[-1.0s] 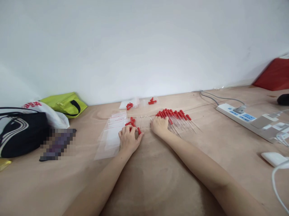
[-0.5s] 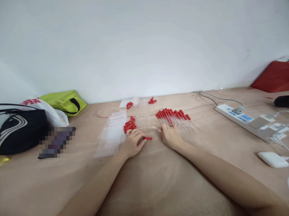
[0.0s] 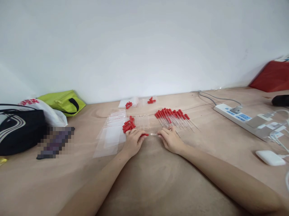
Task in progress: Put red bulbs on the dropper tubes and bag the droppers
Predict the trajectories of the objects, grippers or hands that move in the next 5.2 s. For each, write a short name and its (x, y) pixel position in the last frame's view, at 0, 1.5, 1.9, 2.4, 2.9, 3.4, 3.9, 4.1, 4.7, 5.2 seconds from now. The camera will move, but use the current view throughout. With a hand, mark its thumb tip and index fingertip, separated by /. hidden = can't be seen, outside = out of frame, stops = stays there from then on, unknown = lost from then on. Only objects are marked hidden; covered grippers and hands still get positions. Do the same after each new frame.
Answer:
red rubber bulb: (145, 135) (148, 141) (148, 137) (153, 126) (158, 118) hidden hidden hidden hidden hidden
red rubber bulb: hidden hidden hidden hidden hidden hidden (130, 114) (123, 109) (140, 134) (141, 134)
clear dropper tube: hidden hidden hidden hidden hidden hidden hidden (154, 115) (153, 129) (150, 133)
left hand: (146, 136)/(147, 136) (151, 141)/(150, 142) (150, 138)/(150, 137) (145, 134)/(144, 130) (136, 127)/(135, 123) (132, 115)/(128, 117) (132, 116)/(131, 115) (128, 110)/(126, 109) (144, 136)/(141, 134) (144, 135)/(146, 136)
right hand: (160, 135)/(157, 136) (155, 139)/(154, 142) (154, 138)/(154, 138) (167, 117)/(167, 118) (157, 120)/(158, 121) (149, 120)/(152, 121) (154, 122)/(157, 123) (156, 119)/(156, 121) (161, 132)/(155, 130) (158, 135)/(151, 134)

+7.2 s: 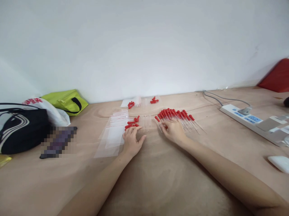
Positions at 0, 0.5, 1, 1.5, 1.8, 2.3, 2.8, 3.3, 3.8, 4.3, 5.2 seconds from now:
red rubber bulb: hidden hidden (135, 119) (143, 122) (145, 134) (146, 135) (149, 141) (148, 141) (147, 143) (151, 139) (157, 116)
clear dropper tube: hidden hidden hidden (162, 127) (155, 131) (154, 135) (155, 138) (155, 140) (154, 142) (156, 140) hidden
left hand: (144, 136)/(142, 129) (143, 135)/(142, 132) (139, 118)/(136, 118) (144, 124)/(145, 124) (146, 136)/(148, 135) (148, 137)/(150, 137) (149, 141)/(153, 142) (150, 142)/(151, 143) (151, 143)/(151, 144) (151, 140)/(152, 136) (137, 128)/(138, 125)
right hand: (162, 126)/(162, 127) (159, 120)/(160, 121) (160, 124)/(162, 124) (165, 128)/(164, 128) (163, 134)/(157, 132) (160, 137)/(156, 136) (162, 136)/(156, 137) (161, 139)/(158, 140) (159, 141)/(157, 144) (159, 140)/(162, 142) (158, 120)/(162, 118)

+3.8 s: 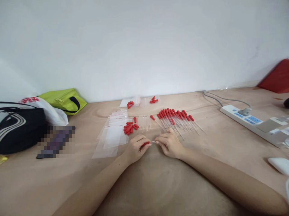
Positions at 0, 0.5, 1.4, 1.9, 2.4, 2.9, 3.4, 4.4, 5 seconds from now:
red rubber bulb: (146, 143) (150, 139) (157, 116) hidden hidden hidden hidden hidden hidden
red rubber bulb: hidden hidden hidden (136, 127) (137, 131) (146, 137) (149, 142) (149, 143) (156, 117)
clear dropper tube: hidden hidden hidden hidden (150, 116) (155, 135) (154, 140) (154, 143) (160, 123)
left hand: (150, 144)/(150, 144) (150, 140)/(151, 136) (136, 129)/(137, 125) (137, 127)/(139, 127) (140, 133)/(140, 130) (150, 140)/(147, 137) (150, 142)/(151, 142) (152, 144)/(151, 144) (137, 129)/(136, 128)
right hand: (158, 142)/(156, 144) (158, 141)/(161, 143) (158, 121)/(161, 118) (151, 120)/(153, 121) (155, 120)/(155, 121) (163, 138)/(156, 135) (162, 139)/(156, 139) (158, 143)/(156, 145) (160, 125)/(160, 128)

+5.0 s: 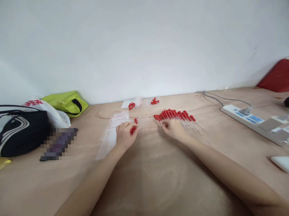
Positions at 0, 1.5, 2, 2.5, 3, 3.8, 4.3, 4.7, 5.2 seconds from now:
red rubber bulb: hidden (146, 135) (148, 138) (149, 139) (150, 140) (149, 140) (149, 141) (150, 139) (153, 117)
clear dropper tube: hidden (162, 129) (158, 136) (157, 138) (156, 139) (156, 139) (155, 139) (155, 138) (159, 122)
left hand: (139, 130)/(138, 129) (148, 138)/(144, 137) (152, 141)/(150, 138) (150, 139)/(153, 138) (151, 140)/(152, 140) (150, 140)/(152, 140) (151, 141)/(151, 142) (152, 138)/(152, 139) (141, 130)/(138, 123)
right hand: (162, 126)/(162, 128) (167, 130)/(164, 129) (164, 136)/(160, 136) (163, 137)/(158, 137) (163, 139)/(160, 139) (164, 139)/(160, 139) (163, 138)/(160, 139) (158, 136)/(156, 138) (160, 124)/(160, 125)

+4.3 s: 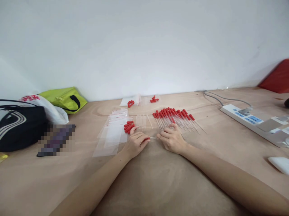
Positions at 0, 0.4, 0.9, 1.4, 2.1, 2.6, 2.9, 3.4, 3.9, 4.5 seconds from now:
red rubber bulb: (147, 139) (148, 137) (152, 115) hidden hidden hidden hidden hidden hidden hidden
clear dropper tube: (154, 137) (153, 136) (158, 120) hidden hidden hidden hidden hidden hidden hidden
red rubber bulb: hidden hidden hidden hidden hidden hidden (135, 129) (137, 129) (147, 132) (149, 138)
clear dropper tube: hidden hidden hidden hidden hidden hidden hidden (159, 126) (155, 131) (154, 137)
left hand: (149, 139)/(149, 140) (150, 136)/(150, 137) (139, 128)/(136, 121) (139, 130)/(138, 124) (141, 131)/(142, 126) (142, 133)/(138, 125) (140, 130)/(138, 127) (138, 127)/(139, 127) (146, 134)/(150, 131) (150, 139)/(151, 139)
right hand: (161, 137)/(158, 137) (156, 135)/(155, 136) (158, 122)/(159, 123) (162, 117)/(164, 118) (179, 127)/(178, 126) (156, 120)/(157, 120) (156, 120)/(155, 121) (167, 128)/(162, 128) (166, 134)/(157, 131) (164, 135)/(156, 135)

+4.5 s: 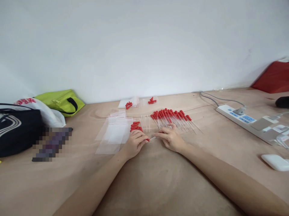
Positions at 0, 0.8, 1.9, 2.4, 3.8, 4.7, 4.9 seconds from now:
red rubber bulb: (147, 140) (147, 140) (148, 120) (151, 113) hidden hidden hidden
clear dropper tube: (153, 138) (153, 139) (154, 125) (152, 119) hidden hidden hidden
red rubber bulb: hidden hidden hidden (138, 132) (146, 134) (147, 140) (147, 139)
clear dropper tube: hidden hidden hidden hidden (154, 132) (152, 139) (152, 138)
left hand: (148, 140)/(150, 140) (149, 141)/(149, 141) (143, 132)/(140, 126) (143, 134)/(141, 130) (145, 135)/(148, 132) (148, 139)/(149, 141) (148, 140)/(149, 141)
right hand: (162, 136)/(154, 136) (160, 139)/(157, 140) (155, 128)/(155, 129) (153, 120)/(152, 119) (159, 135)/(156, 134) (162, 137)/(154, 136) (160, 137)/(154, 137)

